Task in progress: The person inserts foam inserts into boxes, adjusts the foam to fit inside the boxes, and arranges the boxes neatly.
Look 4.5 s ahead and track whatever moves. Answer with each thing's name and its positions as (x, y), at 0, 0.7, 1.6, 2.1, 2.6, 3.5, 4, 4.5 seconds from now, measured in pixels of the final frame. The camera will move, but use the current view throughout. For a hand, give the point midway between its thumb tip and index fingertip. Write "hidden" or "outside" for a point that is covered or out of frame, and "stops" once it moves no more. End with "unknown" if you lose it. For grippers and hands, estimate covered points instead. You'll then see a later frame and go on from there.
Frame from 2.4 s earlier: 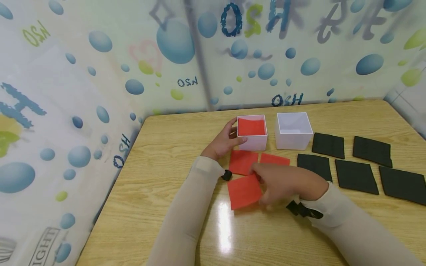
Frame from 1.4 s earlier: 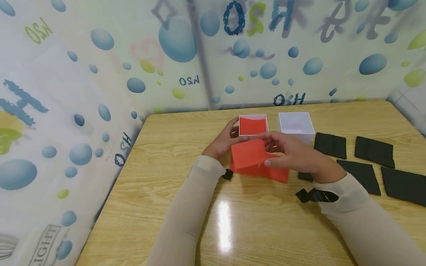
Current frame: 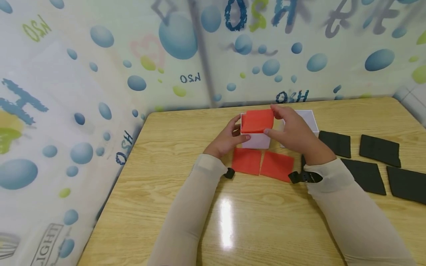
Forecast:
right hand: (264, 118) (262, 122) (254, 133) (250, 139) (250, 141) (247, 142) (247, 142) (249, 138)

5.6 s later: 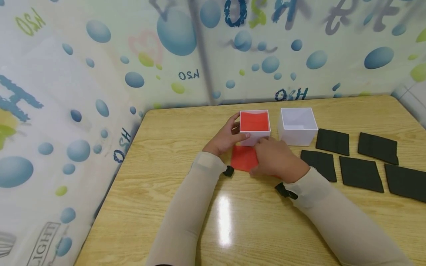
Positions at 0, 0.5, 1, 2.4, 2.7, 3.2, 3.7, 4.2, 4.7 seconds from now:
red foam sheet: (245, 159) (245, 159) (245, 159) (244, 160) (245, 160) (246, 156) (251, 153) (255, 148) (261, 143)
right hand: (249, 162) (249, 162) (249, 163) (252, 164) (249, 161) (248, 158) (252, 154) (258, 145) (265, 140)

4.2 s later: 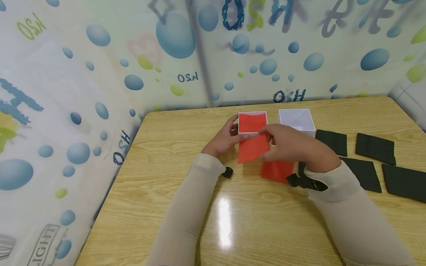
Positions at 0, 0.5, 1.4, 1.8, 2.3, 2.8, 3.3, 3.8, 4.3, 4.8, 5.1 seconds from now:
red foam sheet: (254, 149) (259, 144) (253, 123) stops
right hand: (257, 146) (263, 141) (259, 123) (260, 124) (259, 127) (258, 128) (250, 131) (245, 138) (245, 139) (245, 141) (242, 141)

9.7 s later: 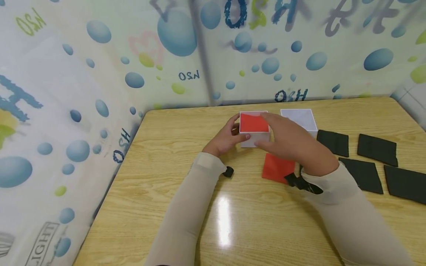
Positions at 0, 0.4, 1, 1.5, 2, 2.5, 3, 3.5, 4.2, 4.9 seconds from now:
red foam sheet: (278, 169) (278, 169) (278, 169) (278, 169) (279, 165) (276, 166) (277, 164) (275, 163) (275, 162) (277, 159)
right hand: (254, 129) (261, 133) (270, 153) (275, 167) (279, 176) (277, 178) (279, 175) (278, 172) (277, 169) (275, 166)

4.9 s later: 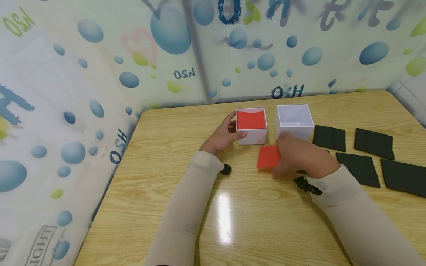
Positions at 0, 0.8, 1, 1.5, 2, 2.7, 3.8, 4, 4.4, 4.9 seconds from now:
red foam sheet: (270, 157) (270, 151) (269, 148) (265, 139) (261, 130) (255, 119) (251, 118) stops
right hand: (272, 163) (267, 152) (267, 149) (263, 141) (259, 133) (255, 121) (249, 117) (249, 118) (249, 117) (248, 127)

